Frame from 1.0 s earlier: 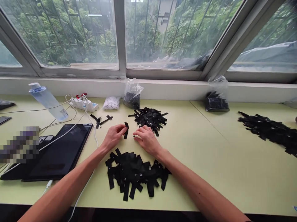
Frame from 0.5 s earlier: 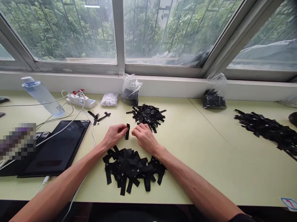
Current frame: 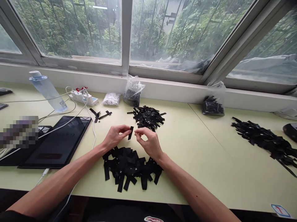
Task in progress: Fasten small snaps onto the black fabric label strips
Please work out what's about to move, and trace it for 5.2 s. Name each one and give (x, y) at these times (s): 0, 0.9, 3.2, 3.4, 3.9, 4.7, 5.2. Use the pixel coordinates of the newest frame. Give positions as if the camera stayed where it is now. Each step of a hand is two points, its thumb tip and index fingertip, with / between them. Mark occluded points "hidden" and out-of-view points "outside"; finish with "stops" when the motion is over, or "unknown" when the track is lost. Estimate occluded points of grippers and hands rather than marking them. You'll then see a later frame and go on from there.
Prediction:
black fabric label strip: (131, 133) (135, 135) (135, 134) (136, 133) (139, 131) (129, 131) (132, 133)
left hand: (132, 131)/(133, 131) (134, 135)/(137, 133) (66, 156)/(67, 145) (113, 136)/(117, 129) (138, 132)/(141, 130) (131, 128)/(131, 126) (128, 131)/(127, 129)
right hand: (137, 133)/(134, 133) (137, 133)/(137, 132) (137, 133)/(134, 132) (138, 132)/(135, 131) (140, 130)/(138, 130) (142, 135)/(139, 138) (143, 136)/(142, 138)

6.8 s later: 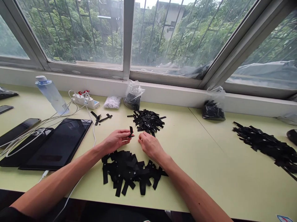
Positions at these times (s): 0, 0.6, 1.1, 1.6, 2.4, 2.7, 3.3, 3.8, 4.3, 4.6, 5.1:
black fabric label strip: (131, 132) (132, 133) (133, 134) (137, 138) (134, 145) (134, 141) (138, 150) (137, 150) (138, 148) stops
left hand: (130, 134)/(132, 133) (132, 134)/(133, 134) (133, 135)/(135, 136) (136, 140)/(137, 138) (129, 143)/(135, 145) (130, 144)/(136, 147) (130, 150)/(138, 152) (131, 151)/(139, 152) (132, 149)/(138, 149) (132, 148)/(138, 147) (132, 145)/(137, 145)
right hand: (141, 140)/(140, 142) (141, 137)/(140, 140) (137, 136)/(136, 138) (137, 137)/(138, 142) (142, 135)/(139, 137) (142, 140)/(139, 142) (142, 141)/(143, 144) (140, 138)/(140, 142) (137, 140)/(139, 143) (136, 141)/(138, 143) (137, 143)/(134, 142)

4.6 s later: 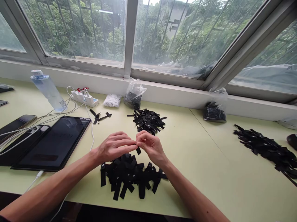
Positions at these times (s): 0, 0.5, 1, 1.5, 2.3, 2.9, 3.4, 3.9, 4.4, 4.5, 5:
black fabric label strip: (138, 150) (138, 148) (136, 142) (134, 142) (136, 143) (140, 136) (160, 125) hidden hidden hidden hidden
black fabric label strip: hidden hidden hidden hidden hidden hidden hidden hidden (142, 164) (138, 155) (129, 133)
left hand: (132, 149)/(138, 149) (132, 146)/(137, 146) (132, 142)/(137, 143) (133, 142)/(137, 138) (134, 142)/(136, 143) (133, 139)/(134, 140) (129, 135)/(132, 132) (131, 138)/(134, 135) (132, 139)/(135, 137) (133, 139)/(136, 138) (132, 134)/(133, 133)
right hand: (137, 143)/(138, 145) (137, 144)/(134, 143) (135, 145)/(134, 142) (136, 142)/(135, 140) (137, 142)/(135, 142) (145, 140)/(141, 138) (159, 126)/(156, 122) (149, 182)/(147, 173) (144, 166)/(144, 167) (143, 156)/(143, 157) (138, 131)/(136, 131)

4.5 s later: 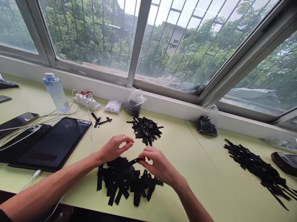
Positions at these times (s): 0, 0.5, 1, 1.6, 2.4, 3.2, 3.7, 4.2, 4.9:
black fabric label strip: (135, 161) (128, 138) (129, 137) (132, 138) (131, 140) (131, 141) (131, 142) (131, 143) (130, 149)
left hand: (132, 145)/(134, 144) (131, 140)/(132, 139) (132, 140)/(133, 138) (130, 140)/(134, 138) (131, 140)/(134, 142) (131, 144)/(134, 143) (132, 145)/(133, 146) (131, 143)/(131, 145) (126, 141)/(128, 141)
right hand: (140, 162)/(140, 163) (137, 138)/(135, 137) (135, 140)/(130, 138) (134, 141)/(131, 140) (134, 140)/(132, 140) (134, 145)/(131, 146) (133, 146)/(134, 151) (133, 143)/(134, 146) (133, 142)/(132, 144)

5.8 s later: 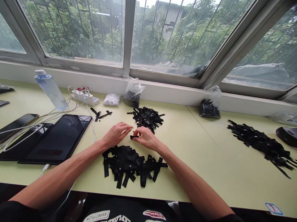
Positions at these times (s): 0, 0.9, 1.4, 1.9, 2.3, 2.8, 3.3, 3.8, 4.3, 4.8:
black fabric label strip: (134, 136) (129, 127) (131, 125) (128, 127) (129, 127) (132, 130) (134, 130) (130, 132) (137, 131) (135, 133)
left hand: (131, 130)/(135, 130) (132, 130)/(133, 127) (129, 126)/(130, 127) (129, 126)/(129, 127) (130, 126)/(131, 128) (132, 129)/(135, 129) (133, 130)/(135, 131) (131, 127)/(133, 128) (129, 132)/(130, 133) (129, 132)/(129, 134)
right hand: (134, 139)/(135, 139) (135, 127)/(135, 125) (136, 126)/(135, 127) (135, 131)/(134, 133) (134, 130)/(133, 131) (134, 130)/(134, 130) (134, 130)/(135, 129) (135, 130)/(134, 130) (138, 131)/(134, 130) (138, 131)/(133, 134)

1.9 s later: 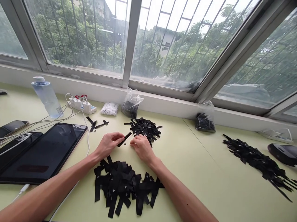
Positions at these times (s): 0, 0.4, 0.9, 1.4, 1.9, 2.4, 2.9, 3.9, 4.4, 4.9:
black fabric label strip: (124, 139) (125, 140) (129, 143) (130, 144) (127, 146) (134, 144) (132, 146) (133, 147) (133, 147) (153, 129)
left hand: (125, 139)/(126, 139) (126, 139)/(127, 140) (129, 142)/(132, 141) (130, 143)/(132, 144) (127, 140)/(130, 140) (125, 144)/(126, 145) (125, 145)/(125, 147) (130, 145)/(132, 144) (130, 147)/(132, 146) (132, 149)/(138, 143)
right hand: (131, 144)/(130, 146) (131, 143)/(130, 144) (130, 143)/(131, 144) (130, 143)/(132, 142) (132, 143)/(131, 143) (135, 144)/(131, 143) (135, 144)/(130, 148) (136, 143)/(132, 146) (135, 145)/(132, 149) (151, 130)/(147, 126)

